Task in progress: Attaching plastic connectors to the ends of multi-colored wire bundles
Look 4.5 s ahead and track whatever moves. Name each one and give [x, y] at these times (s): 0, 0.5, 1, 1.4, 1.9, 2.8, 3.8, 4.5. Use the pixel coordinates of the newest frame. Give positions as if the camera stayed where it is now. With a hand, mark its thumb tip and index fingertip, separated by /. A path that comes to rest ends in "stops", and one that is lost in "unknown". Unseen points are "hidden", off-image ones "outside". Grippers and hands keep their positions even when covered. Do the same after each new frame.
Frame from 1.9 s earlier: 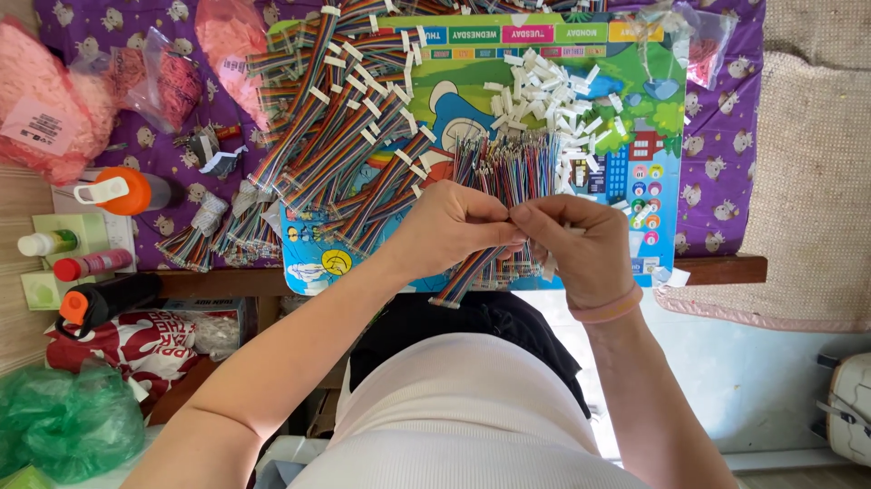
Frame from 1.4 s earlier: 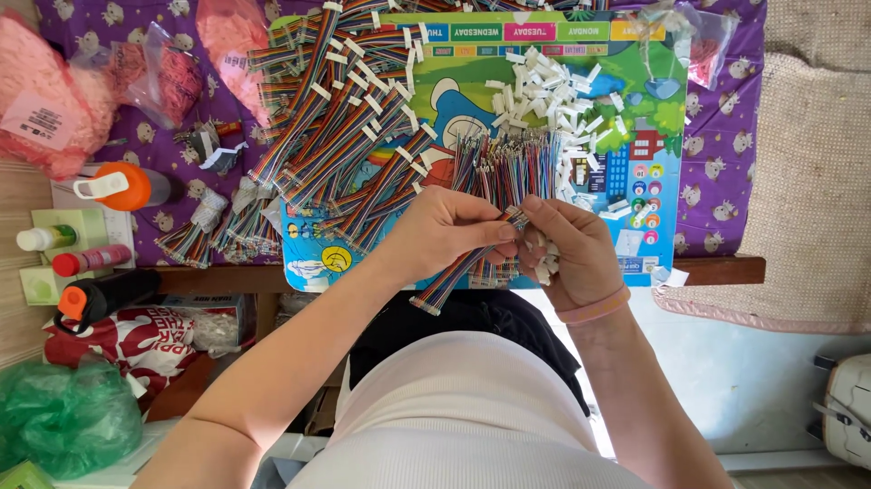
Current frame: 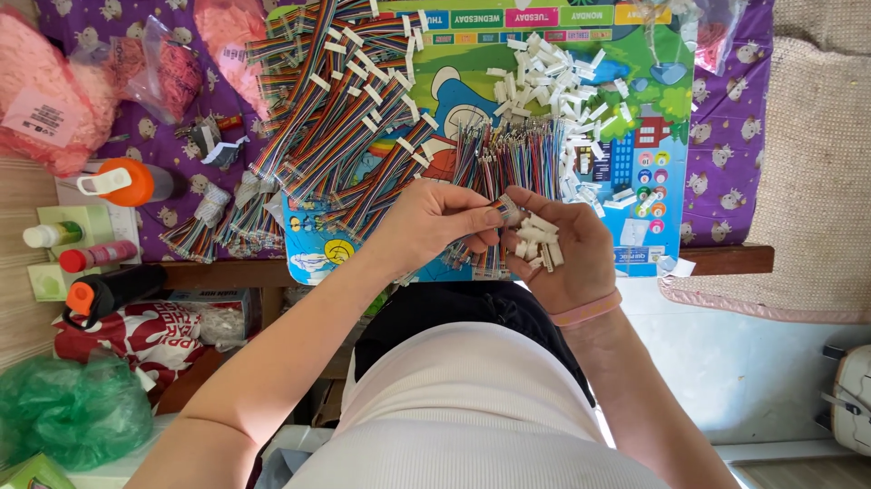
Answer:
multi-colored wire bundle: [453, 249] [449, 251] [445, 259] [422, 259] [420, 261] [415, 261] [413, 260] [421, 266]
handful of white plastic connectors: [539, 244] [537, 265] [536, 277] [543, 280] [549, 287] [543, 281] [531, 279] [532, 282]
white plastic connector: hidden hidden [510, 235] [502, 242] [503, 256] [497, 248] stops
left hand: [500, 219]/[504, 226] [496, 219]/[499, 223] [493, 247]/[497, 247] [486, 257]/[484, 261] [483, 267]/[482, 272] [478, 262]/[481, 267] [477, 259]/[477, 268] [484, 255]/[482, 274]
right hand: [551, 208]/[506, 194] [525, 205]/[508, 213] [510, 235]/[499, 228] [509, 248]/[498, 243] [513, 263]/[500, 248] [504, 253]/[497, 243] stops

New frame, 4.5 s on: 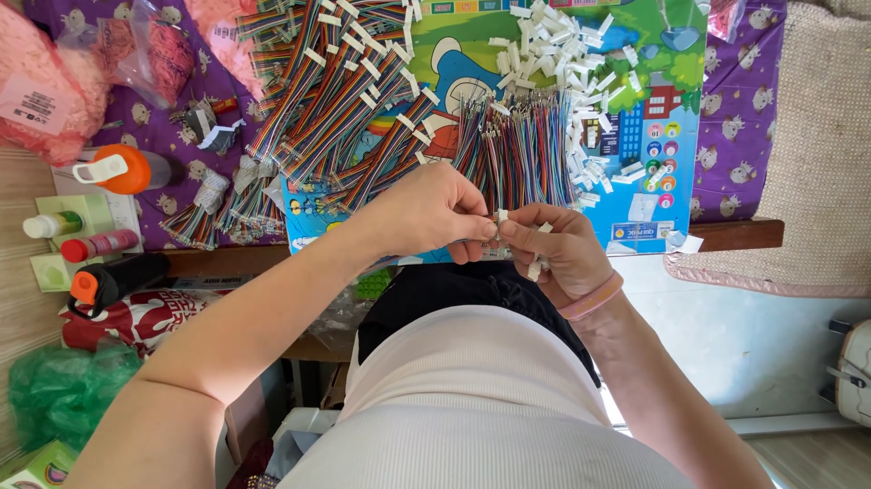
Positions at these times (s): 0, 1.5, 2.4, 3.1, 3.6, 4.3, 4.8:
multi-colored wire bundle: [425, 244] [450, 220] [379, 173] [379, 177] [379, 177] hidden hidden
multi-colored wire bundle: hidden hidden hidden hidden [529, 153] [501, 170] [484, 230]
handful of white plastic connectors: [539, 258] [545, 255] [560, 232] [559, 234] [566, 254] [559, 275] [566, 221]
white plastic connector: [501, 221] [504, 219] [423, 137] [423, 137] [423, 137] hidden hidden
left hand: [489, 230]/[487, 251] [486, 220]/[483, 245] [441, 173]/[440, 152] [518, 223]/[506, 221] [535, 211]/[531, 193] [507, 122]/[522, 128] [532, 198]/[532, 202]
right hand: [503, 230]/[501, 226] [509, 222]/[504, 225] [534, 231]/[551, 223] [534, 231]/[541, 231] [540, 219]/[532, 222] [519, 244]/[518, 245] [539, 167]/[529, 176]

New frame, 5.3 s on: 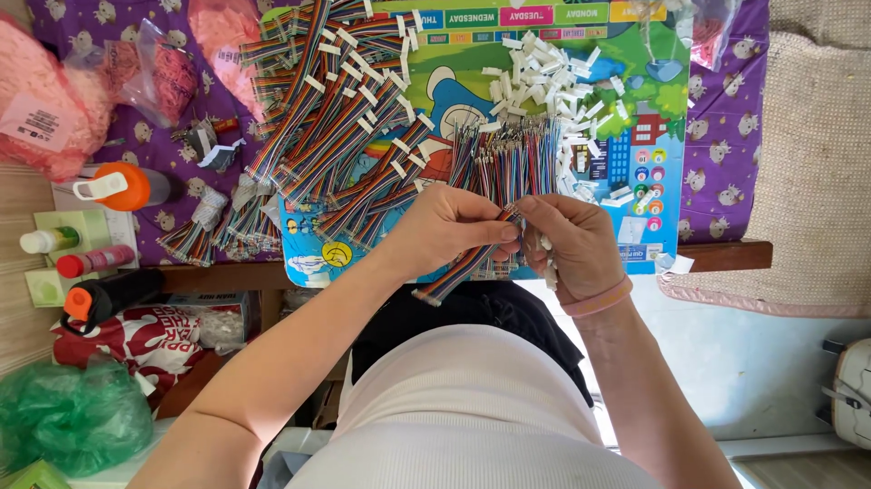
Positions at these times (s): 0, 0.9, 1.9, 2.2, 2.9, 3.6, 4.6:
multi-colored wire bundle: [470, 259] [464, 270] [445, 260] [440, 263] [427, 258] stops
handful of white plastic connectors: [548, 261] [546, 270] [542, 264] [545, 268] [556, 275] [550, 272] [547, 278]
left hand: [516, 234]/[516, 235] [499, 231]/[499, 235] [493, 247]/[498, 252] [492, 251]/[498, 256] [488, 257]/[491, 262] [484, 256]/[487, 257] [479, 258]/[485, 263]
right hand: [524, 201]/[517, 215] [525, 205]/[515, 230] [516, 232]/[498, 222] [508, 243]/[500, 236] [519, 255]/[501, 234] [514, 251]/[500, 233] [511, 259]/[501, 241]

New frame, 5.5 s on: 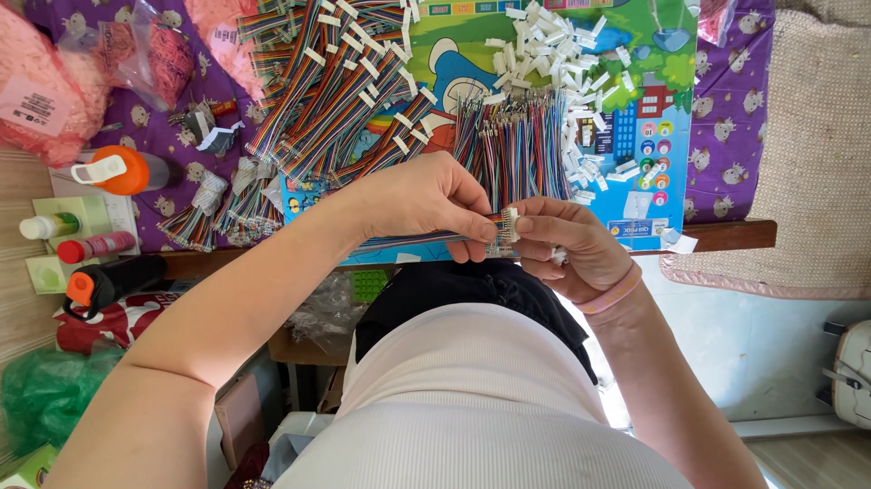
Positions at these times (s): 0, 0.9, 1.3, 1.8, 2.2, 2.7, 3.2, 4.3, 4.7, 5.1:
multi-colored wire bundle: [427, 239] [430, 241] [431, 239] [432, 234] [437, 222] [450, 209] [373, 188] hidden hidden hidden
multi-colored wire bundle: hidden hidden hidden hidden hidden hidden hidden [526, 205] [494, 179] [497, 174]
handful of white plastic connectors: [558, 254] [561, 252] [563, 244] [550, 214] [542, 205] [540, 208] [546, 241] [605, 301] [593, 281] [583, 263]
white plastic connector: [509, 225] [513, 229] [512, 219] [508, 213] [507, 203] [504, 197] [410, 164] hidden hidden hidden
left hand: [495, 237]/[502, 240] [497, 242]/[499, 244] [497, 231]/[499, 236] [489, 223]/[493, 241] [497, 208]/[490, 231] [495, 205]/[483, 230] [491, 257]/[473, 232] [486, 176]/[509, 193] [530, 215]/[538, 211] [524, 178]/[530, 182]
right hand: [520, 231]/[506, 219] [520, 236]/[513, 222] [520, 224]/[513, 218] [513, 222]/[511, 211] [507, 212]/[507, 203] [505, 204]/[503, 199] [514, 242]/[514, 246] [567, 275]/[578, 308] [512, 245]/[513, 254] [505, 247]/[508, 255]

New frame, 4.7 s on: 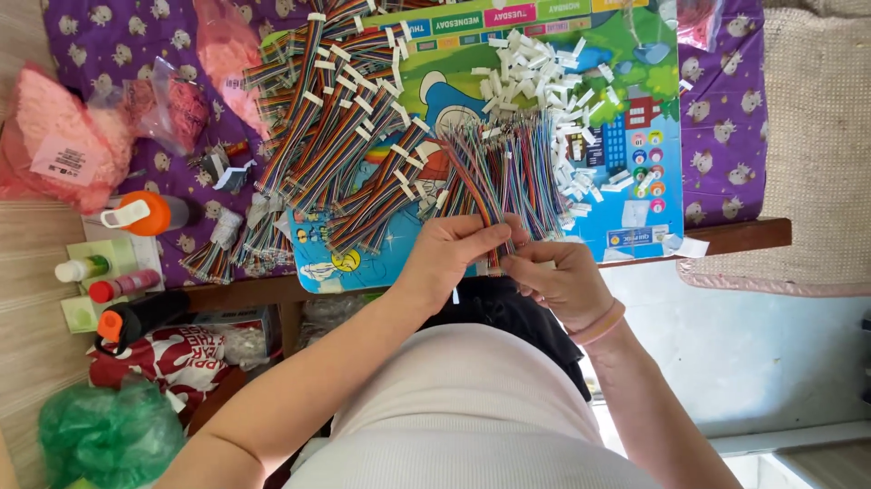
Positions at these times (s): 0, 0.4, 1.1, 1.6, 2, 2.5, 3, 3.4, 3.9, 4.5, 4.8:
multi-colored wire bundle: [480, 201] [481, 197] [477, 265] [476, 271] [473, 268] [469, 265] [465, 263] [466, 264] [468, 264] [461, 256] [445, 258]
handful of white plastic connectors: [582, 293] [570, 276] [549, 244] [546, 247] [549, 251] [546, 245] [538, 246] stops
left hand: [515, 234]/[523, 229] [503, 200]/[511, 203] [526, 237]/[520, 247] [521, 237]/[522, 249] [516, 234]/[518, 245] [514, 227]/[515, 234] [504, 225]/[504, 226] [511, 228]/[510, 231] [510, 227]/[509, 229] [507, 224]/[510, 229] [494, 229]/[497, 234]
right hand: [504, 262]/[506, 271] [497, 265]/[501, 273] [527, 193]/[515, 202] [524, 195]/[517, 206] [526, 199]/[523, 214] [528, 198]/[514, 213] [525, 199]/[514, 215] [520, 197]/[521, 231] [526, 201]/[508, 225] [536, 191]/[508, 200] [537, 213]/[498, 199]

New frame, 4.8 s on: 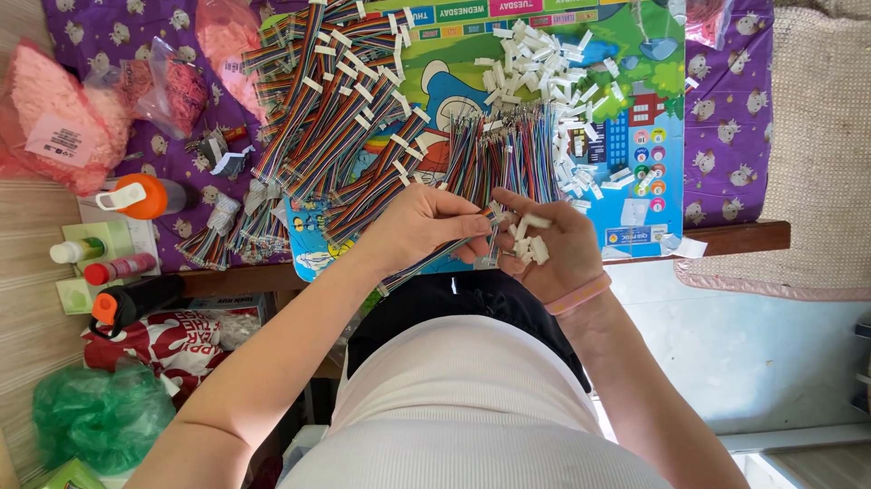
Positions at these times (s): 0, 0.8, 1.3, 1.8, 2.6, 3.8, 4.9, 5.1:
multi-colored wire bundle: [440, 253] [441, 259] [428, 257] [418, 253] [420, 247] [421, 240] [431, 238] [432, 247]
handful of white plastic connectors: [531, 242] [532, 259] [539, 266] [543, 271] [550, 266] [540, 240] [544, 251] [551, 255]
white plastic connector: hidden [502, 227] [504, 232] [498, 245] [501, 240] [501, 231] [503, 231] [509, 232]
left hand: [490, 225]/[492, 230] [495, 242]/[494, 244] [493, 250]/[494, 253] [476, 259]/[478, 260] [479, 253]/[485, 254] [491, 242]/[490, 243] [482, 220]/[484, 243] [479, 217]/[487, 235]
right hand: [534, 210]/[496, 195] [500, 239]/[486, 217] [503, 241]/[496, 218] [509, 253]/[495, 235] [512, 249]/[499, 235] [501, 238]/[500, 227] [506, 239]/[502, 230] [513, 239]/[509, 230]

